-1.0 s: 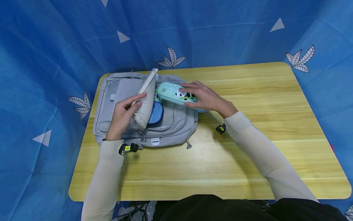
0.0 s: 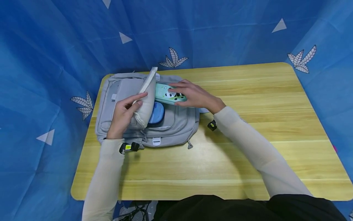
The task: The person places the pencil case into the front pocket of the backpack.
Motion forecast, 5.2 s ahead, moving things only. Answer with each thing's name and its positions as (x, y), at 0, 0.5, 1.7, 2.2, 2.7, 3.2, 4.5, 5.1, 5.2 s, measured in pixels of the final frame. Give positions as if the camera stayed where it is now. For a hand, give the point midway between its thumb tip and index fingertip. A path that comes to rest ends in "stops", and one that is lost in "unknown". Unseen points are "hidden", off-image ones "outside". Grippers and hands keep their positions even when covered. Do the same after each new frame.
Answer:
mint green panda pencil case: (168, 94) (165, 93) (175, 95) (176, 96) (176, 96) (176, 94) (166, 92) (163, 92) (163, 92)
right hand: (173, 98) (170, 97) (183, 100) (189, 100) (191, 100) (192, 97) (179, 94) (172, 93) (171, 93)

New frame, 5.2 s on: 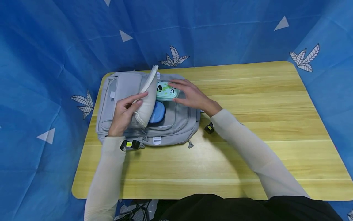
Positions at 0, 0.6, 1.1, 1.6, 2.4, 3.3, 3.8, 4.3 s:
grey backpack with front pocket flap: (146, 107) (147, 107) (146, 107) (147, 107) (148, 107) (151, 107) (154, 109) (154, 110)
left hand: (146, 97) (146, 97) (145, 97) (145, 97) (148, 92) (156, 89) (167, 96) (171, 99)
right hand: (171, 92) (164, 91) (160, 91) (160, 90) (174, 91) (201, 89) (206, 89) (209, 86)

